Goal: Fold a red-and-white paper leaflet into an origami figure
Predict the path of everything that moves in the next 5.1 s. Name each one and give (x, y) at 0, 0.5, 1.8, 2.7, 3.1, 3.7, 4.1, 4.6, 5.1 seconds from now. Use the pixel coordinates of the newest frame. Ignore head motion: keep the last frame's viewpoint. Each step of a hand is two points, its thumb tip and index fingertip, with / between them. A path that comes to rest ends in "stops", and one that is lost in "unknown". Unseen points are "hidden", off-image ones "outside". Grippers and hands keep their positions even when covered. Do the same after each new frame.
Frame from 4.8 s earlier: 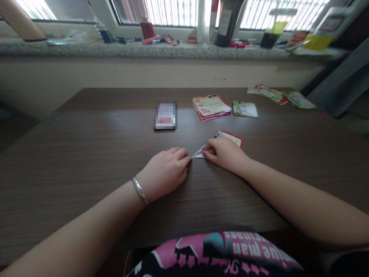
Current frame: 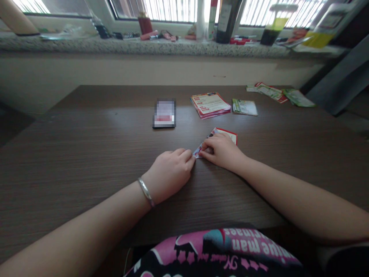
red-and-white paper leaflet: (211, 136) (212, 136) (205, 133) (203, 135) (203, 136) (204, 136) (205, 137) (203, 133) (202, 133)
left hand: (190, 167)/(193, 164) (186, 167)/(187, 167) (194, 168)/(199, 159) (193, 170)/(199, 161) (192, 173)/(198, 163) (192, 174)/(198, 164) (192, 176)/(195, 169) (196, 180)/(202, 163) (197, 182)/(203, 162)
right hand: (200, 153)/(204, 153) (201, 154)/(206, 153) (206, 158)/(199, 158) (211, 153)/(204, 154) (217, 148)/(208, 149) (225, 141)/(219, 141) (229, 139)/(223, 140) (213, 144)/(218, 122) (204, 155)/(211, 122)

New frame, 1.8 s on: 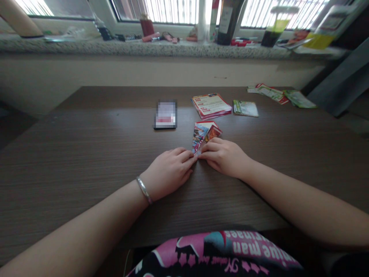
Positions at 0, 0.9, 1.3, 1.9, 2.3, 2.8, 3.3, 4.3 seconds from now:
left hand: (193, 168)/(198, 160) (192, 170)/(198, 162) (191, 174)/(198, 164) (191, 174)/(197, 165) (191, 177)/(195, 170) (195, 180)/(201, 164) (196, 183)/(203, 163) (192, 178)/(202, 167)
right hand: (205, 159)/(198, 159) (210, 154)/(203, 155) (216, 150)/(208, 150) (224, 142)/(218, 142) (228, 141)/(222, 141) (212, 145)/(218, 123) (203, 156)/(211, 124) (199, 161)/(207, 128)

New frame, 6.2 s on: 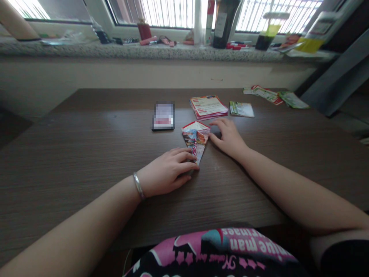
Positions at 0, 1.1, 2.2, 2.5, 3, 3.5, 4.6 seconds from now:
red-and-white paper leaflet: (196, 138) (192, 145) (191, 152) (193, 153) (193, 155) (192, 154) (191, 152)
left hand: (191, 176)/(199, 170) (183, 160)/(185, 145) (184, 165)/(190, 152) (184, 165)/(190, 151) (184, 165)/(184, 141) (182, 156)/(181, 136) (176, 154)/(180, 150)
right hand: (210, 135)/(209, 126) (202, 157)/(196, 135) (217, 134)/(206, 143) (210, 141)/(211, 151) (205, 161)/(198, 150) (205, 161)/(195, 150) (207, 157)/(199, 150)

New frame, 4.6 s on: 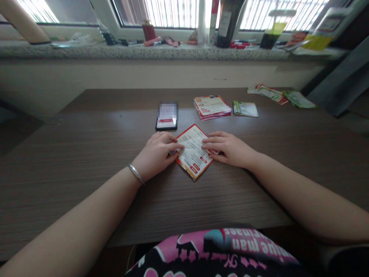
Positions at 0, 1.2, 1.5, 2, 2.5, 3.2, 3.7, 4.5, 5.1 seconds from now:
red-and-white paper leaflet: (194, 151) (195, 151) (195, 147) (196, 142) (196, 142) (197, 143) (198, 142) (193, 142) (193, 142)
left hand: (179, 153)/(183, 149) (172, 154)/(175, 153) (169, 155)/(177, 153) (176, 154)/(175, 154) (179, 149)/(176, 144) (175, 150)/(178, 146) (174, 145)/(179, 138) (183, 159)/(186, 156) (185, 170)/(189, 159)
right hand: (210, 156)/(202, 149) (219, 153)/(215, 156) (222, 151)/(218, 154) (223, 147)/(222, 150) (214, 145)/(214, 146) (216, 147)/(213, 144) (218, 145)/(218, 146) (212, 154)/(207, 153) (209, 158)/(206, 158)

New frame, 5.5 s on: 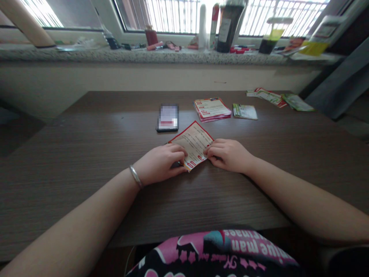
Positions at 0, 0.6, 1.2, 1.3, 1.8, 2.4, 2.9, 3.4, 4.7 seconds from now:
left hand: (186, 170)/(185, 165) (193, 169)/(189, 166) (189, 153)/(186, 159) (187, 153)/(184, 159) (186, 153)/(180, 158) (185, 153)/(178, 156) (184, 152)/(179, 156) (183, 152)/(178, 156) (191, 161)/(195, 156)
right hand: (211, 158)/(208, 160) (211, 158)/(204, 159) (208, 157)/(205, 157) (207, 157)/(205, 157) (205, 161)/(202, 161) (205, 160)/(200, 160) (205, 160)/(199, 158) (205, 159)/(198, 157) (211, 151)/(209, 152)

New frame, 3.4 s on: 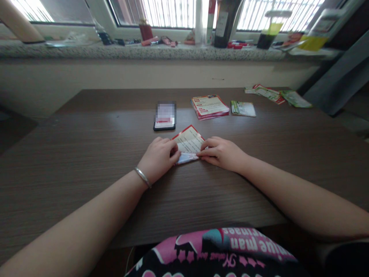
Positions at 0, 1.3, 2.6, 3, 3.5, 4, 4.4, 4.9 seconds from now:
left hand: (180, 151)/(175, 156) (189, 161)/(193, 155) (189, 163)/(196, 151) (193, 169)/(197, 153) (191, 173)/(198, 156) (191, 171)/(198, 155) (191, 170)/(198, 156) (194, 172)/(200, 156)
right hand: (203, 159)/(196, 156) (209, 150)/(207, 151) (209, 149)/(203, 151) (208, 150)/(203, 152) (207, 152)/(201, 152) (203, 155)/(200, 156) (209, 152)/(205, 152) (201, 151)/(204, 131)

